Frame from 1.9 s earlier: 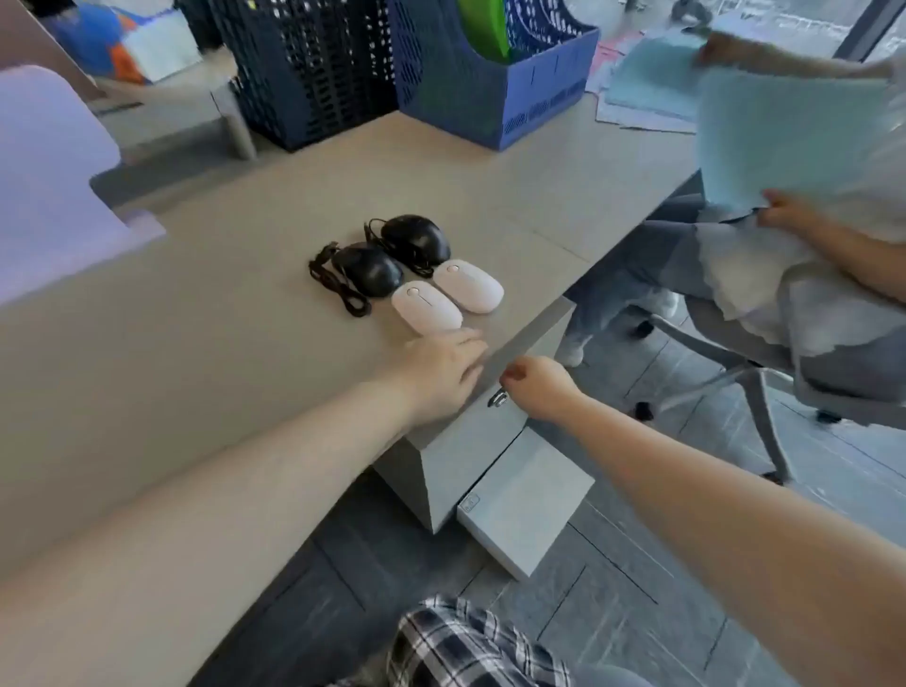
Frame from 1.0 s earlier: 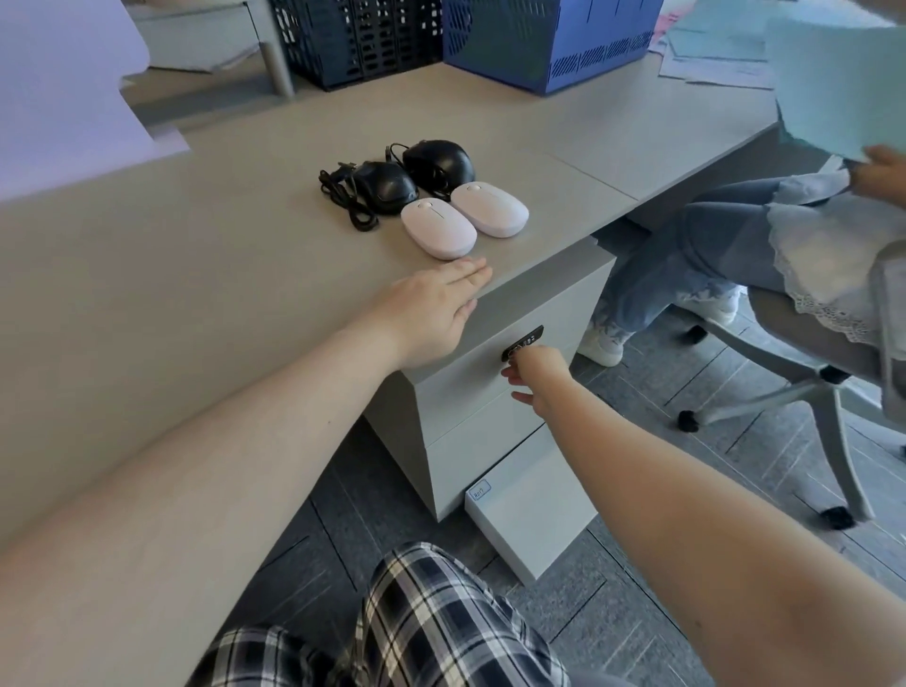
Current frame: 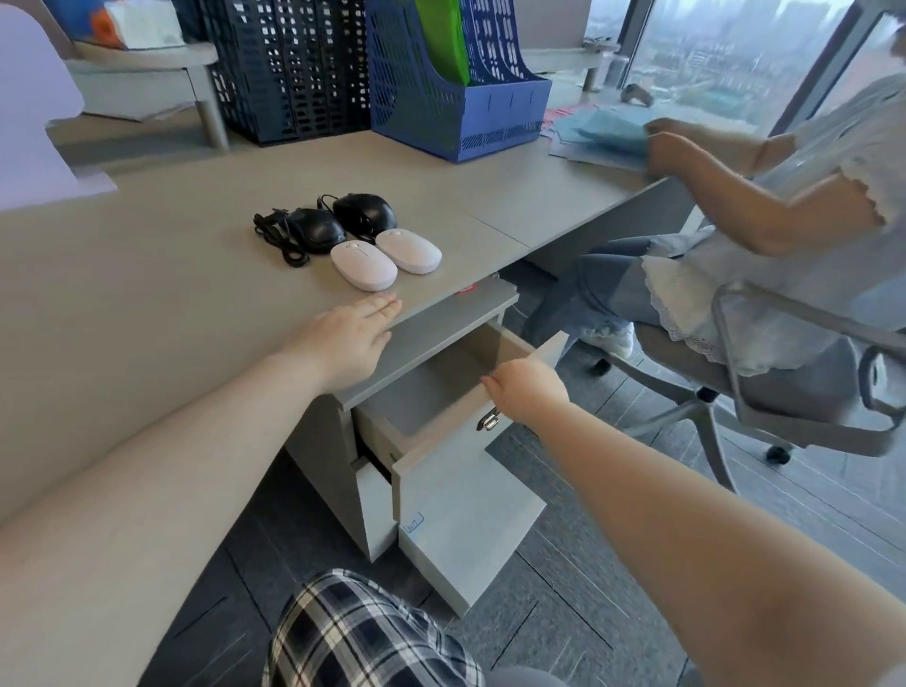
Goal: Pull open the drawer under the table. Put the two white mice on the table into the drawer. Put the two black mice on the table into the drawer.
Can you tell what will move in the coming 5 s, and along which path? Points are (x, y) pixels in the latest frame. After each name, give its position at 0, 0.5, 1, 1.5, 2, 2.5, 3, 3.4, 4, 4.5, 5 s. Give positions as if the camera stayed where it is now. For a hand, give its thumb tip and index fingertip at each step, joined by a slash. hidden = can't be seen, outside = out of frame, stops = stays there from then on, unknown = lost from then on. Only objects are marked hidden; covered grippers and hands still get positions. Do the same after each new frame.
beige wooden drawer: (460, 411) (493, 455) (504, 462) (512, 469) stops
white wireless mouse: (364, 265) (364, 265) (364, 265) (364, 265) (367, 264) (433, 301) (467, 414) (466, 419) (464, 426) (451, 428) (451, 428)
white wireless mouse: (408, 251) (408, 251) (408, 251) (408, 251) (406, 250) (495, 285) (508, 387) (486, 401) (477, 401) stops
left hand: (385, 327)/(399, 294) (391, 335)/(396, 294) (396, 332)/(397, 297) (397, 291)/(346, 242) (403, 279)/(345, 229) (475, 319)/(397, 259) (501, 426)/(438, 373) (486, 436)/(433, 408) (491, 443)/(433, 406) (455, 344)/(447, 357) (357, 253)/(334, 219)
right hand: (488, 371)/(501, 393) (587, 428)/(584, 445) (584, 416)/(578, 413) (461, 277)/(473, 287) (399, 260)/(419, 250) (489, 303)/(504, 299) (501, 404)/(526, 370) (482, 419)/(501, 393) (476, 418)/(490, 392) (471, 326)/(474, 341) (401, 241)/(414, 226)

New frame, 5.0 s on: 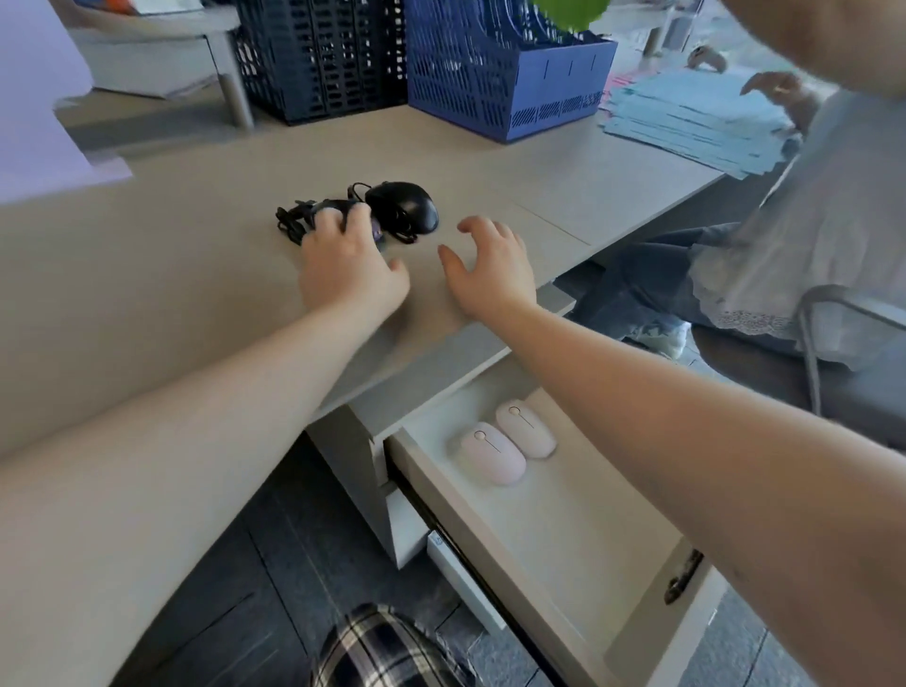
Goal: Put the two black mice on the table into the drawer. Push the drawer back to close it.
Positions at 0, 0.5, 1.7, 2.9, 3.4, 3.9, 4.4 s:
black wired mouse: (340, 221) (331, 221) (537, 399) (544, 529) (571, 543) (589, 556) (574, 543)
black wired mouse: (402, 208) (389, 204) (592, 394) (587, 492) (587, 489) (604, 493) (610, 502)
left hand: (391, 258)/(365, 216) (379, 238)/(366, 218) (597, 460)/(580, 430) (594, 542)/(552, 498) (597, 534)/(551, 503) (558, 518)/(553, 485) (529, 376)/(524, 331)
right hand: (444, 244)/(459, 224) (383, 218)/(395, 178) (588, 413)/(595, 375) (600, 534)/(591, 467) (590, 531)/(583, 460) (610, 500)/(606, 485) (720, 498)/(779, 510)

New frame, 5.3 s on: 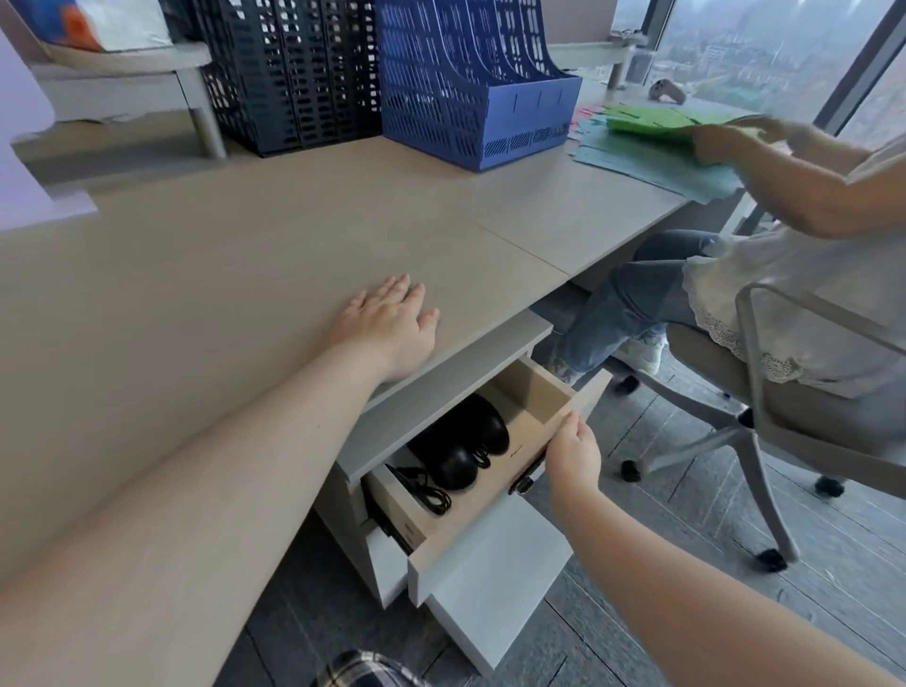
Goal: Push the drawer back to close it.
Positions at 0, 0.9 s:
beige wooden drawer: (484, 460) (455, 430)
right hand: (580, 414)/(574, 412) (502, 379)/(503, 369)

